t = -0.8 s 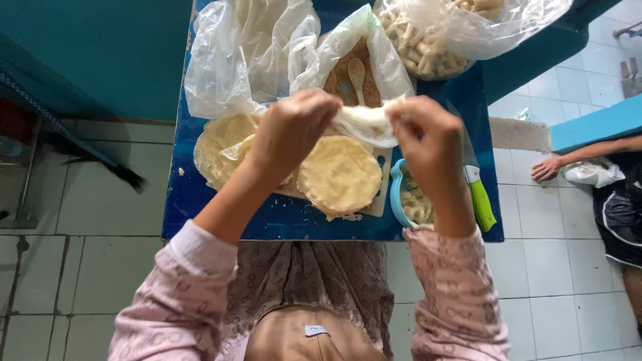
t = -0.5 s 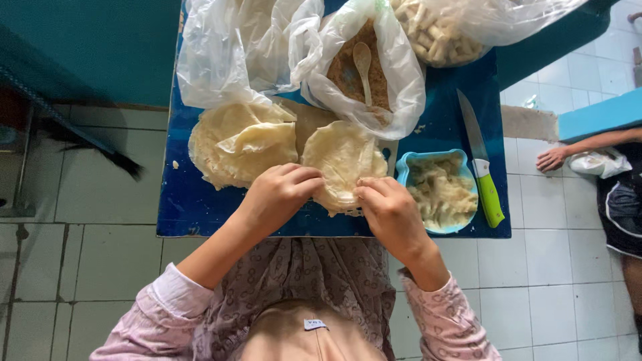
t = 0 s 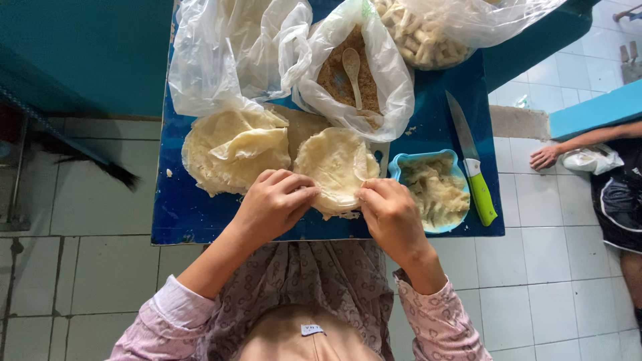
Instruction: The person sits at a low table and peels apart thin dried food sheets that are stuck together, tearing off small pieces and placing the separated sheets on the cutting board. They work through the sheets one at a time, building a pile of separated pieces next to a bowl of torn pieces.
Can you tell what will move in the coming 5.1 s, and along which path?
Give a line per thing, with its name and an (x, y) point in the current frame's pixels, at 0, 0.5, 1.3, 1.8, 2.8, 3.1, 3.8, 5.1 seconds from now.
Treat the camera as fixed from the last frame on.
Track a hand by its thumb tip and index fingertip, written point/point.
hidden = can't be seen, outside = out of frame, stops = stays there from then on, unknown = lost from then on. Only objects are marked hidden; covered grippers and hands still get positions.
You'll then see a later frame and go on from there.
thin pale round food sheet: (336, 166) (340, 161) (310, 161) stops
thin pale round food sheet: (252, 144) (252, 144) (193, 159) (245, 184) (243, 197) (243, 192) (224, 192) (354, 177)
thin pale folded food sheet: hidden hidden hidden hidden hidden hidden (243, 187) (171, 184)
left hand: (313, 201)/(316, 192) (344, 181)/(337, 144) (238, 163)/(216, 132) (242, 158)/(228, 143) (245, 189)/(251, 183) (255, 199)/(257, 198) (228, 192)/(235, 183) (183, 170)/(182, 161)
right hand: (360, 202)/(359, 196) (368, 192)/(357, 168) (260, 130)/(263, 133) (296, 164)/(289, 161) (284, 184)/(280, 184) (278, 188)/(274, 185) (281, 190)/(278, 178) (385, 154)/(378, 148)

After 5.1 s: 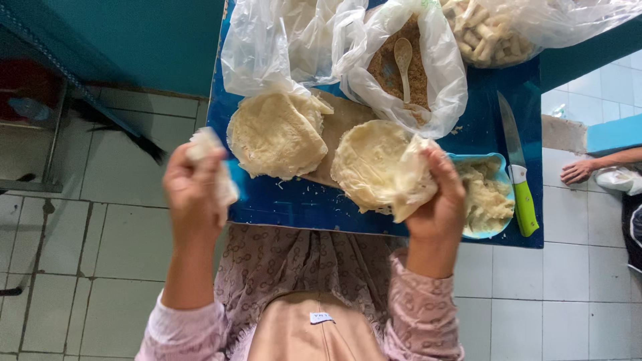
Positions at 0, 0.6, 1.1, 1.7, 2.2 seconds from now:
thin pale round food sheet: (412, 178) (374, 204) (373, 172) (381, 167) (386, 166)
thin pale folded food sheet: (214, 165) (241, 173) stops
left hand: (228, 153)/(225, 143) (362, 200)/(364, 195) (364, 143)/(360, 140) (362, 163)/(373, 150) (367, 163)/(375, 149)
right hand: (434, 156)/(426, 149) (400, 186)/(394, 181) (398, 143)/(399, 144) (385, 190)/(383, 177) (378, 213)/(374, 199)

